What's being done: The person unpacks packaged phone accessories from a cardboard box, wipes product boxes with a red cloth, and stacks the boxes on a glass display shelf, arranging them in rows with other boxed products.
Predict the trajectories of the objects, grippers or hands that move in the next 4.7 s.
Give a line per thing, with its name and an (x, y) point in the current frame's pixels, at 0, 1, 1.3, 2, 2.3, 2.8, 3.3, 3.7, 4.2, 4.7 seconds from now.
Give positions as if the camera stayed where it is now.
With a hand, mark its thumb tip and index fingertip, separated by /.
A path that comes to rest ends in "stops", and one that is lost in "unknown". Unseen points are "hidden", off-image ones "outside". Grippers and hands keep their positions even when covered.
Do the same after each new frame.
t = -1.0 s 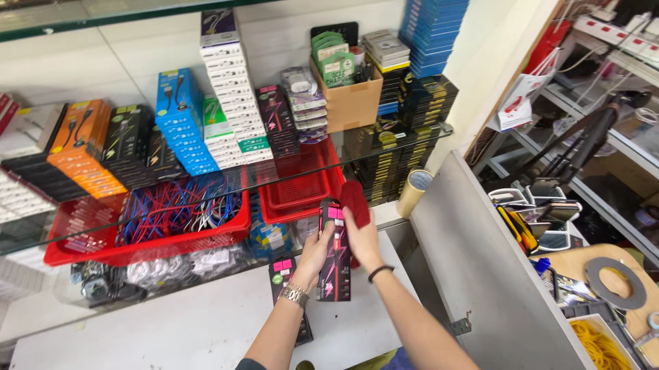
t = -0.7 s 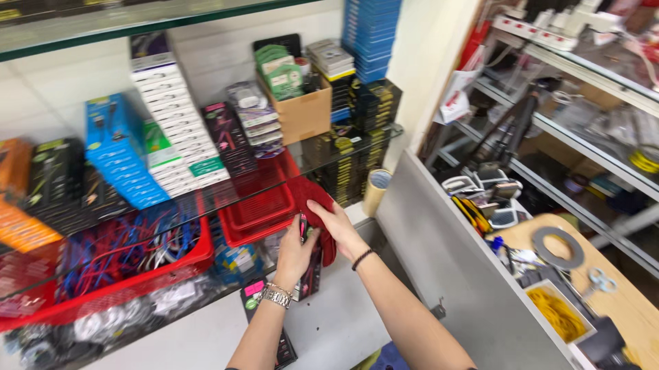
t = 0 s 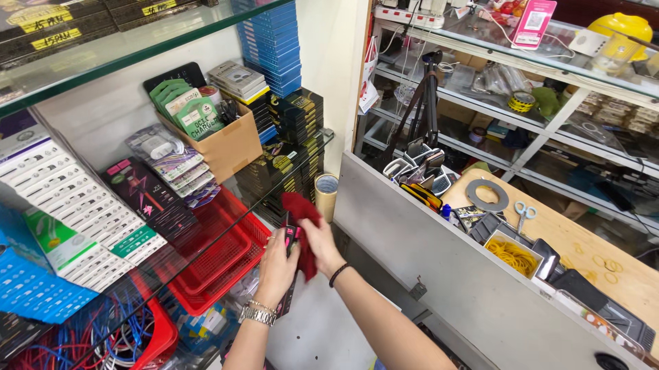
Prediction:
black and pink cable box: (289, 262) (276, 247) (257, 249) (285, 263) (267, 245) (254, 234) (262, 240) (260, 224) (251, 202) (144, 184)
red cloth: (304, 226) (316, 269) (316, 243) (302, 250) (301, 259) (306, 259) (320, 303) (302, 307) stops
left hand: (296, 244)/(288, 231) (257, 224)/(256, 221) (225, 231)/(224, 225) (257, 231)/(269, 224) (246, 226)/(257, 218) (251, 227)/(252, 221) (257, 229)/(255, 227) (248, 232)/(239, 226) (249, 230)/(250, 231) (169, 244)/(176, 243)
right hand: (302, 218)/(300, 211) (308, 260)/(310, 248) (312, 230)/(315, 223) (288, 234)/(286, 222) (286, 246)/(285, 233) (299, 250)/(305, 233) (303, 273)/(302, 259) (291, 243)/(286, 225) (278, 221)/(273, 204) (180, 187)/(178, 178)

